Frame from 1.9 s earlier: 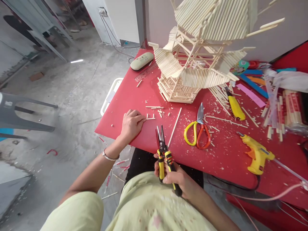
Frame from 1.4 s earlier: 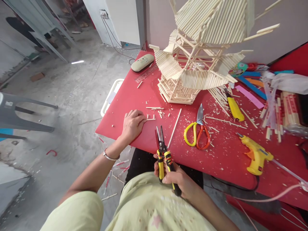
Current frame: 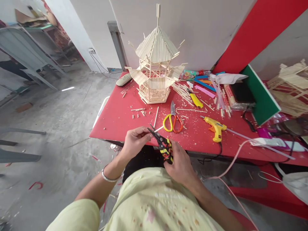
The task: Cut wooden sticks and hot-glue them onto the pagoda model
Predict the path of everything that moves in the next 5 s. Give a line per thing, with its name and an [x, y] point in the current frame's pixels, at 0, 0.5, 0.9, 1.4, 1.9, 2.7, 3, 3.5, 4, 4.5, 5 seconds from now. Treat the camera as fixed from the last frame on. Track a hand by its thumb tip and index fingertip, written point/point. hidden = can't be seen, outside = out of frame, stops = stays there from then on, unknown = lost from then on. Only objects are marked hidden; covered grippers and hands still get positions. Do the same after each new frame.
yellow and black snips: [164, 145] [163, 146] [163, 144] [155, 148] [160, 136] [150, 144] [147, 144] [158, 150] [163, 143] [158, 142] [158, 142]
short wooden stick: [156, 130] [155, 131] [152, 129] [144, 129] [134, 124] [133, 120] [137, 127] [141, 127] [142, 129] stops
left hand: [154, 135]/[152, 135] [152, 134]/[153, 139] [149, 132]/[149, 137] [142, 130]/[143, 134] [135, 123]/[134, 129] [134, 122]/[135, 122] [137, 127]/[137, 131] [138, 127]/[139, 128] [139, 130]/[141, 131] stops
right hand: [168, 160]/[167, 141] [169, 161]/[164, 142] [168, 160]/[165, 140] [159, 167]/[150, 154] [167, 146]/[168, 133] [155, 158]/[148, 149] [150, 156]/[144, 150] [163, 167]/[154, 157] [165, 157]/[158, 148] [161, 153]/[154, 148] [161, 153]/[154, 149]

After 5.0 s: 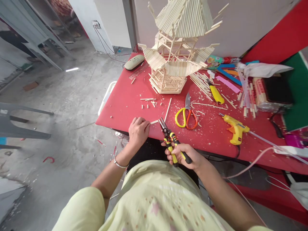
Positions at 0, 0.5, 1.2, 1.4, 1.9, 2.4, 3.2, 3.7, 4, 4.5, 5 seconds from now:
yellow and black snips: [170, 138] [170, 139] [170, 140] [170, 139] [167, 142] [168, 140] [169, 143] [171, 143] [173, 143] [172, 147] [171, 142]
short wooden stick: [153, 122] [153, 122] [153, 122] [154, 122] [152, 119] [159, 123] [161, 127] [163, 127] [161, 125] [161, 126] [152, 117]
left hand: [149, 124]/[151, 124] [149, 124]/[151, 124] [149, 124]/[151, 124] [149, 124]/[151, 124] [150, 122]/[148, 123] [157, 126]/[155, 128] [157, 131]/[157, 137] [159, 131]/[157, 137] [158, 128]/[156, 134] [158, 128]/[157, 134] [154, 118]/[154, 121]
right hand: [173, 152]/[165, 145] [173, 152]/[164, 145] [174, 153]/[165, 146] [173, 153]/[164, 146] [170, 159]/[169, 137] [171, 154]/[172, 133] [174, 157]/[172, 138] [176, 155]/[173, 138] [177, 157]/[173, 136] [175, 163]/[166, 146] [180, 170]/[164, 151]

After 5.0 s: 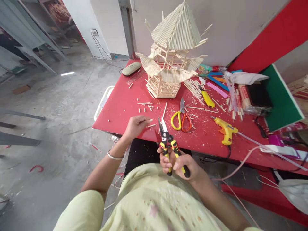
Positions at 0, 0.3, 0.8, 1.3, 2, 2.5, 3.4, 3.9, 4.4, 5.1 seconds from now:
yellow and black snips: [168, 143] [166, 140] [201, 129] stops
scissors with yellow and red handles: [181, 116] [181, 116] [181, 116] [181, 115] [181, 122] [165, 137] [168, 133] [175, 129] [163, 134] [159, 135]
short wooden stick: [149, 120] [150, 119] [153, 117] [154, 120] [149, 119] [150, 124] [149, 124] [143, 119] [146, 122] [147, 129]
left hand: [151, 121]/[151, 124] [154, 118]/[152, 105] [156, 118]/[155, 116] [157, 120]/[155, 120] [151, 119]/[151, 119] [153, 125]/[154, 126] [151, 125]/[150, 126] [145, 121]/[143, 122] [145, 119]/[143, 121] [147, 124]/[145, 124]
right hand: [177, 170]/[162, 152] [177, 163]/[161, 148] [196, 138]/[207, 128] [181, 123]/[188, 115] [174, 131]/[178, 120] [161, 139]/[165, 129] [164, 135]/[168, 129] [170, 131]/[176, 126] [160, 138]/[165, 127] [156, 139]/[160, 128]

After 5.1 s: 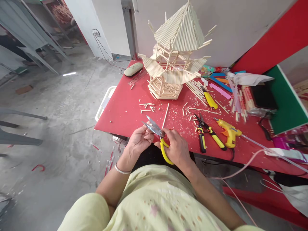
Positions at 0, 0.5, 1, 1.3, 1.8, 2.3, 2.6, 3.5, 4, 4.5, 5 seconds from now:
scissors with yellow and red handles: [162, 137] [163, 138] [178, 133] [183, 125] [177, 117] stops
short wooden stick: [149, 130] [149, 130] [152, 127] [143, 119] [145, 114] [145, 113] [143, 112] [144, 112] [149, 113] [144, 112] [142, 112]
left hand: [149, 126]/[147, 125] [150, 128]/[147, 128] [151, 125]/[150, 126] [143, 120]/[145, 119] [143, 117]/[143, 115] [140, 114]/[142, 114] stops
right hand: [158, 141]/[162, 130] [161, 141]/[163, 132] [174, 134]/[180, 129] [183, 130]/[188, 123] [167, 122]/[166, 120] [148, 113]/[148, 114] [147, 111]/[148, 112] [147, 113]/[147, 113] [154, 112]/[153, 115] [150, 111]/[149, 115] [147, 111]/[148, 115]

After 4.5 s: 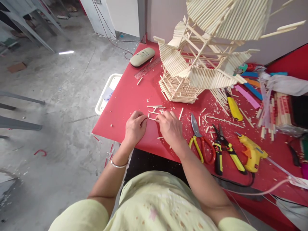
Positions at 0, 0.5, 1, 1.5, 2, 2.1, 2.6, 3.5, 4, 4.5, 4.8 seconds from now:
scissors with yellow and red handles: [198, 138] [198, 138] [198, 138] [198, 138] [203, 142] [204, 143] [204, 164] [190, 159] [206, 146] [200, 139] [200, 139]
tiny wooden peg: [149, 115] [149, 115] [149, 115] [147, 115] [175, 130] [176, 131] [178, 134] [176, 138] [149, 118] stops
left hand: [146, 118]/[149, 118] [145, 119]/[149, 118] [145, 118]/[149, 116] [148, 115]/[147, 117] [179, 132]/[176, 130] [179, 132]/[176, 131] [178, 137]/[173, 134] [177, 139]/[171, 139] [150, 120]/[149, 118] [152, 117]/[152, 118] [148, 116]/[152, 117]
right hand: [159, 118]/[158, 121] [157, 117]/[156, 121] [158, 118]/[156, 121] [162, 128]/[162, 127] [201, 152]/[205, 143] [201, 153]/[207, 141] [185, 161]/[196, 145] [179, 155]/[183, 143] [200, 150]/[209, 142] [179, 139]/[178, 135] [161, 126]/[160, 126]

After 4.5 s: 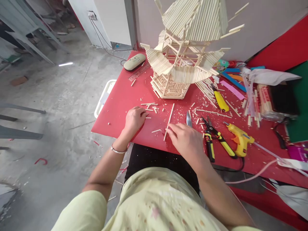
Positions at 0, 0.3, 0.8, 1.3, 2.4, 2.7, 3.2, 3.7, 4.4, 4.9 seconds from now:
short wooden stick: [156, 131] [156, 131] [156, 131] [156, 131] [158, 123] stops
right hand: [169, 129]/[169, 126] [154, 120]/[153, 121] [151, 117]/[152, 118] [158, 130]/[158, 130] [161, 113]/[161, 115] [155, 107]/[155, 108] [156, 105]/[156, 106] [154, 110]/[154, 113] [150, 115]/[153, 117] [151, 112]/[150, 114]

